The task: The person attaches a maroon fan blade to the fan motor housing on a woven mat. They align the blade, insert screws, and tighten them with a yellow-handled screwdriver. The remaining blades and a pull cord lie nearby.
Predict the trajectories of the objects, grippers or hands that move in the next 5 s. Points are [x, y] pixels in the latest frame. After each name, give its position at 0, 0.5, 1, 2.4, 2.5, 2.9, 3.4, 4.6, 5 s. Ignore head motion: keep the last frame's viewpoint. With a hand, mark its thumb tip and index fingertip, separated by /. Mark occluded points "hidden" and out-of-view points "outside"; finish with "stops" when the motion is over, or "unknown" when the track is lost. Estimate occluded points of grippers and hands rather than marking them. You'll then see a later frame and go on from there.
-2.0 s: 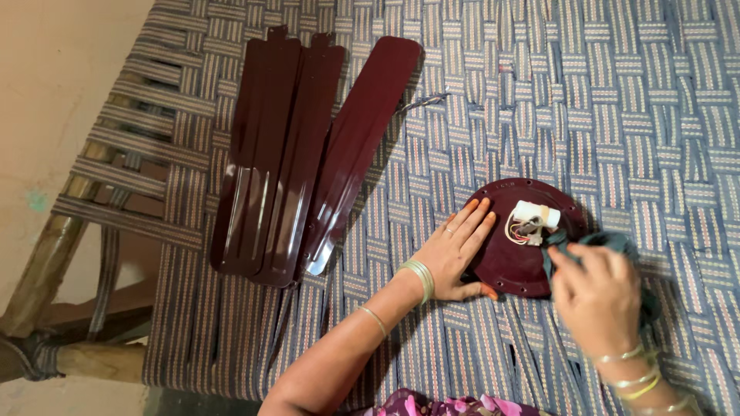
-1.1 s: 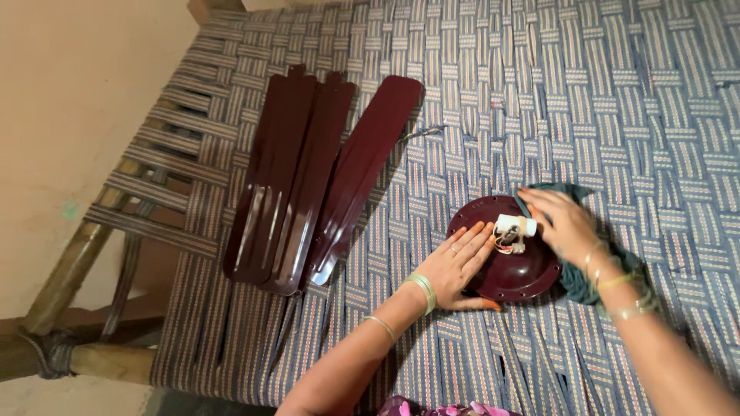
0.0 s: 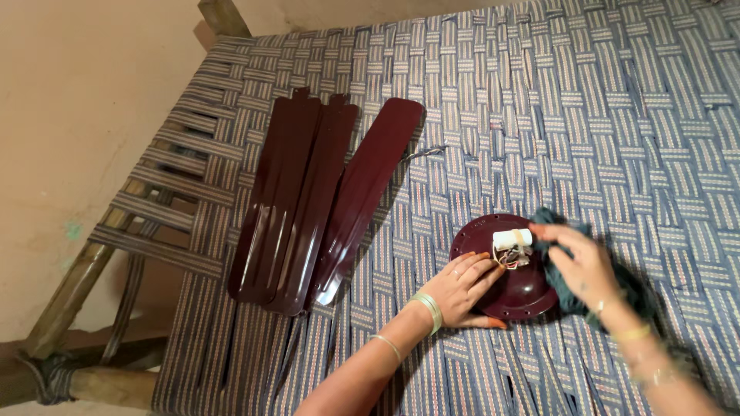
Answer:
dark teal cloth: [584, 272] [565, 224] [593, 311] [600, 326] [600, 330] [610, 319] outside hidden hidden
maroon fan blade: [369, 199] [369, 199] [369, 199] [369, 199] [369, 199] [369, 199] [367, 212] [260, 150] [316, 216]
left hand: [501, 331]/[499, 266] [502, 330]/[499, 261] [503, 335]/[491, 252] [502, 328]/[443, 235] [499, 328]/[442, 236] [486, 316]/[442, 235] [379, 239]/[348, 213] [333, 226]/[315, 221] [338, 226]/[325, 228]
right hand: [550, 247]/[535, 231] [501, 210]/[497, 203] [526, 333]/[530, 297] [540, 328]/[538, 312] [549, 329]/[540, 317] [591, 336]/[595, 315] outside [609, 274]/[613, 272] [553, 294]/[561, 269]

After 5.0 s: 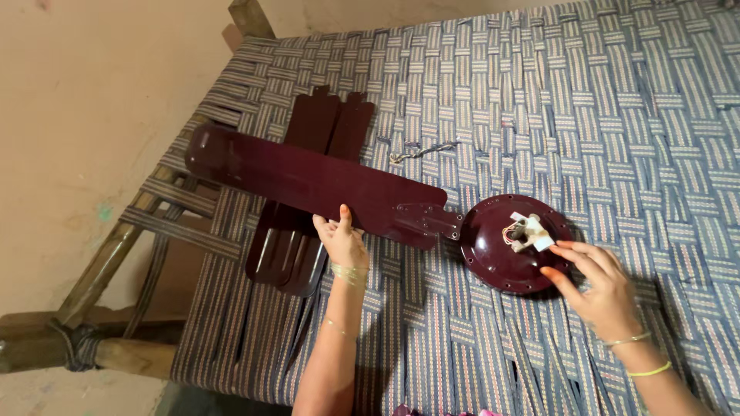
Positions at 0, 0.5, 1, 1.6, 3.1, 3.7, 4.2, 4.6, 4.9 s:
round maroon fan motor housing: [516, 244] [516, 244] [516, 244] [513, 238] [510, 237] [522, 233] stops
maroon fan blade: [324, 188] [362, 173] [673, 115] [696, 142] [707, 120] stops
small metal screw: hidden hidden hidden hidden outside [650, 202] [570, 216] stops
left hand: [344, 203]/[331, 206] [362, 188]/[345, 174] [524, 144]/[516, 119] [479, 212]/[475, 194] [469, 212]/[465, 194] [483, 207]/[478, 188] [487, 207]/[481, 187] stops
right hand: [546, 271]/[555, 247] [574, 252]/[578, 233] [652, 174]/[694, 139] [667, 186]/[693, 162] outside [662, 212]/[665, 201] [580, 214]/[578, 209] [586, 216]/[576, 217] [587, 218]/[575, 219]

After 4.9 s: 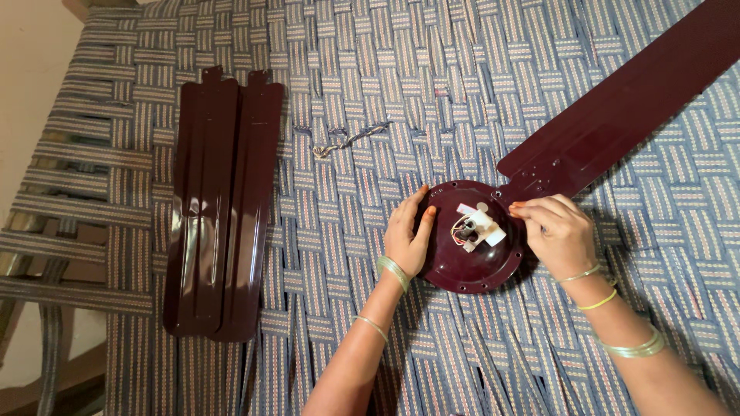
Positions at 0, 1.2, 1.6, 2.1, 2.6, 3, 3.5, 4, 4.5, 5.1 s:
right hand: [529, 210]/[517, 212] [530, 209]/[517, 209] [517, 208]/[518, 206] [520, 208]/[519, 203] [510, 208]/[517, 200] [517, 210]/[507, 206] [512, 207]/[512, 200] [514, 206]/[514, 199] [511, 206]/[519, 191] [509, 207]/[523, 191]

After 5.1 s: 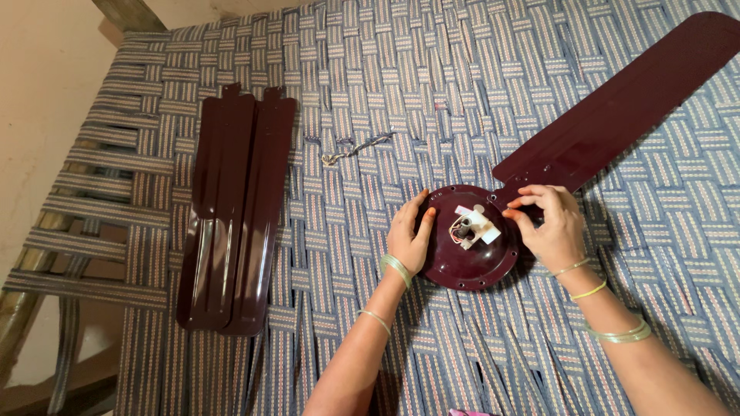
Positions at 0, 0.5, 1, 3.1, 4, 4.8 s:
yellow-handled screwdriver: hidden hidden hidden hidden [561, 170] [533, 184]
left hand: [432, 211]/[425, 191] [427, 209]/[423, 192] [397, 204]/[415, 203] [398, 220]/[400, 213] stops

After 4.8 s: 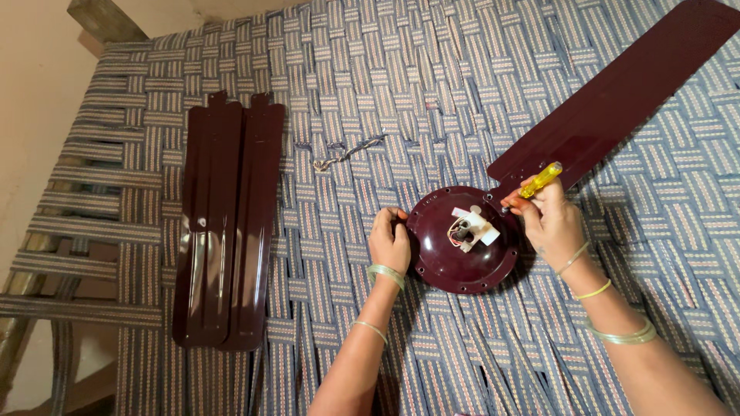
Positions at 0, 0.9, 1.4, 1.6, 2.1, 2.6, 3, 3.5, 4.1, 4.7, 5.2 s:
yellow-handled screwdriver: [533, 186] [530, 191] [523, 191] [519, 185] [519, 189] [521, 186] [510, 183] [518, 183] [523, 185] [515, 185] [512, 185]
left hand: [397, 225]/[401, 219] [520, 202]/[537, 170] [530, 197]/[521, 179] [529, 191]/[514, 172] [524, 196]/[522, 178] [523, 194]/[525, 172] [518, 187]/[508, 173] [518, 188]/[522, 167] [518, 188]/[521, 173] stops
right hand: [521, 197]/[528, 188] [516, 203]/[514, 198] [513, 202]/[523, 184] [514, 197]/[519, 184] [517, 198]/[515, 183] [519, 196]/[518, 182] [522, 197]/[521, 180] [514, 193]/[520, 183] [516, 195]/[517, 184] stops

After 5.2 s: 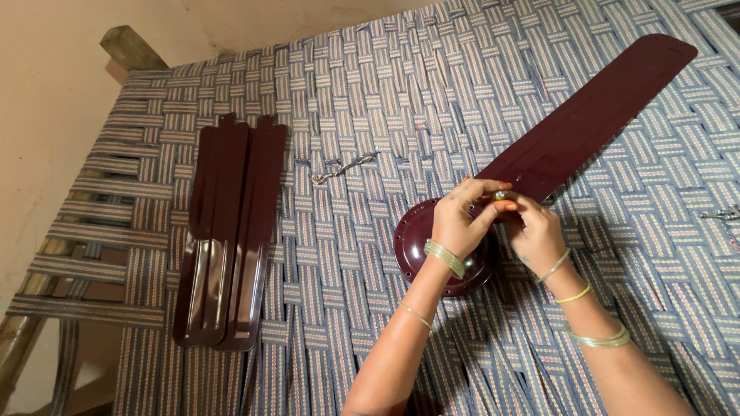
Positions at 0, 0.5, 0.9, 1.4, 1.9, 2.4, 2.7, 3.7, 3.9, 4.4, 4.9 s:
round maroon fan motor housing: [444, 247] [444, 247] [444, 247] [444, 247] [444, 247] [444, 247] [444, 247] [452, 256] [452, 256] stops
maroon fan blade: [584, 121] [584, 121] [584, 121] [584, 121] [584, 121] [584, 121] [584, 121] [584, 121] [584, 121] [583, 128] [545, 118]
yellow-handled screwdriver: [499, 196] [508, 197] [511, 198] [502, 195] [496, 193] [453, 190] [395, 195] [410, 211] [413, 211] [467, 184] [452, 182]
left hand: [507, 202]/[504, 184] [507, 202]/[509, 183] [511, 204]/[511, 185] [505, 201]/[505, 184] [504, 200]/[492, 185] [423, 168]/[431, 159] [374, 171]/[388, 162] [431, 212]/[413, 212] [435, 212]/[422, 207] [489, 190]/[470, 178] [480, 190]/[458, 178]
right hand: [504, 211]/[502, 195] [501, 210]/[504, 195] [503, 212]/[505, 197] [502, 211]/[502, 195] [505, 214]/[500, 202] [494, 223]/[488, 216] [493, 218]/[486, 216] [493, 218]/[481, 217] [490, 218]/[482, 217] stops

